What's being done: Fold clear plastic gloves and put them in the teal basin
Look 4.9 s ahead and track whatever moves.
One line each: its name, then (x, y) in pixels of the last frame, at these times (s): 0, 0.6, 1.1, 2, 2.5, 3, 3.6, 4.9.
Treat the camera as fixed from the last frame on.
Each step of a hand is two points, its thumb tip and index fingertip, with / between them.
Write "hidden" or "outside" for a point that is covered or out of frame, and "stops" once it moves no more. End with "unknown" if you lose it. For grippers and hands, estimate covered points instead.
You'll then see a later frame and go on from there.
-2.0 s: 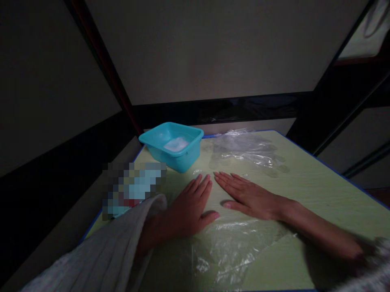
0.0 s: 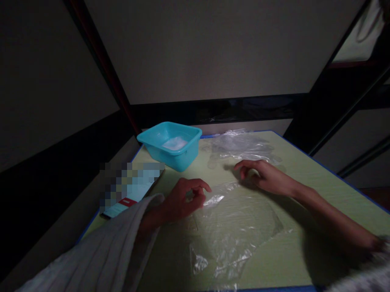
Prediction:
clear plastic glove: (233, 227) (234, 229) (236, 228) (229, 206) (220, 204) (222, 203) (226, 203) (228, 200)
left hand: (204, 195)/(211, 195) (210, 204)/(219, 197) (206, 197)/(212, 201) (200, 193)/(205, 184) (211, 210)/(210, 183) (209, 220)/(204, 181) (204, 242)/(208, 248) (222, 227)/(229, 223)
right hand: (255, 181)/(233, 174) (243, 185)/(232, 176) (245, 182)/(240, 178) (237, 178)/(226, 177) (223, 211)/(215, 177) (233, 222)/(215, 179) (229, 207)/(215, 182) (244, 229)/(246, 216)

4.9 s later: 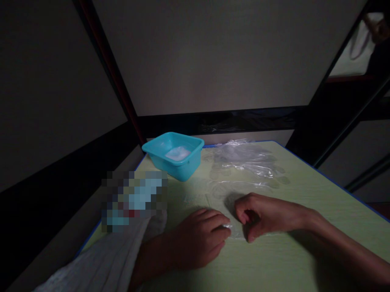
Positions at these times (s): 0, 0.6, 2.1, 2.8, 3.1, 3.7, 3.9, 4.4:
clear plastic glove: (230, 213) (236, 213) (228, 224) (246, 228) (242, 230) (238, 235) (237, 238) (235, 237)
left hand: (224, 242)/(232, 238) (206, 213)/(212, 206) (214, 221)/(218, 205) outside/(258, 274) outside/(262, 288) (203, 205)/(205, 188) (204, 199)/(208, 187) (211, 194)/(213, 191)
right hand: (248, 245)/(250, 231) (254, 208)/(266, 217) unknown

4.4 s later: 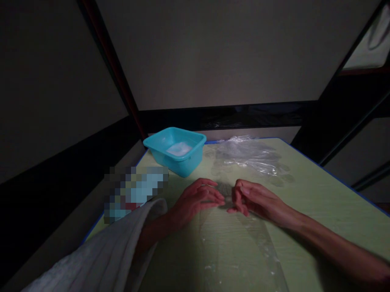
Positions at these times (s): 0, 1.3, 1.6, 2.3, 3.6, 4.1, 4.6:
clear plastic glove: (236, 234) (233, 225) (232, 224) (240, 205) (230, 197) stops
left hand: (213, 190)/(215, 187) (214, 196)/(219, 201) (210, 190)/(219, 207) (220, 207)/(217, 211) (206, 204)/(202, 177) (208, 214)/(202, 179) (211, 212)/(209, 181)

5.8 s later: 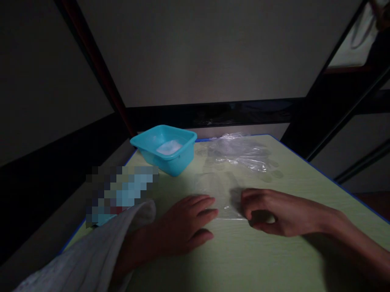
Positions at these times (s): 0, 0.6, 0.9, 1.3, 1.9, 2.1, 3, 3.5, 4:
clear plastic glove: (222, 199) (220, 198) (221, 194) (235, 211) (221, 222) (220, 219) (221, 220) (223, 218) (224, 218)
left hand: (209, 235)/(217, 215) (210, 234)/(215, 213) (204, 219)/(211, 200) (207, 217)/(204, 232) (197, 192)/(193, 197) (191, 191)/(191, 194) (195, 198)/(201, 187) (189, 195)/(194, 182) (192, 194)/(198, 187)
right hand: (256, 223)/(252, 228) (253, 217)/(244, 221) (249, 210)/(244, 215) (259, 191)/(266, 200) (233, 187)/(237, 188) (232, 184)/(236, 186) (238, 189)/(226, 180) (239, 187)/(227, 183) (240, 185)/(228, 179)

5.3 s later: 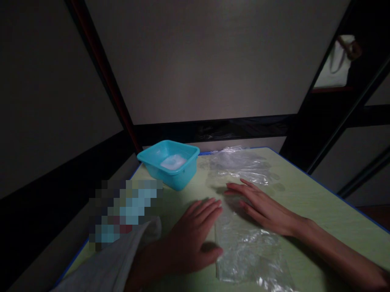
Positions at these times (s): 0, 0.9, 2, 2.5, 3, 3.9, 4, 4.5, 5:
clear plastic glove: (247, 246) (225, 223) (226, 224) (224, 220) (223, 213) (222, 208) stops
left hand: (216, 252)/(225, 213) (217, 256)/(224, 230) (218, 275)/(211, 247) (213, 248)/(211, 243) (209, 233)/(215, 240) (209, 206)/(200, 199) (208, 207)/(199, 197) (203, 205)/(196, 194) (200, 200)/(192, 185)
right hand: (238, 206)/(224, 190) (243, 260)/(247, 260) (243, 254)/(254, 265) (253, 247)/(256, 255) (245, 239)/(241, 240) (237, 205)/(235, 190) (238, 205)/(236, 189) (240, 194)/(237, 184) (242, 196)/(237, 193)

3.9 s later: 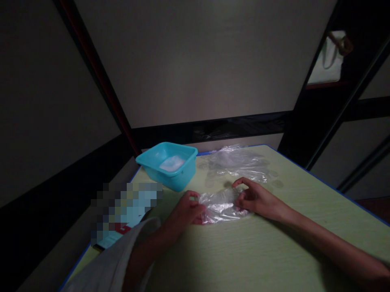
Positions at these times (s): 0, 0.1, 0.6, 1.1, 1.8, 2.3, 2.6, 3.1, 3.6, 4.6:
clear plastic glove: (222, 207) (223, 206) (222, 206) (222, 206) (218, 206) (216, 209) (218, 207) (220, 206) (229, 214) (228, 209)
left hand: (209, 205)/(200, 199) (208, 207)/(198, 197) (203, 204)/(195, 195) (200, 199)/(191, 186) (196, 200)/(194, 184) (206, 214)/(212, 198) (208, 219)/(211, 197) (206, 221)/(208, 193) (215, 246)/(227, 233) (220, 258)/(230, 224)
right hand: (236, 203)/(234, 188) (237, 203)/(235, 187) (239, 192)/(236, 182) (241, 194)/(235, 191) (228, 216)/(218, 201) (226, 248)/(214, 206) (233, 247)/(221, 202) (236, 211)/(230, 203) (235, 210)/(226, 205) unknown

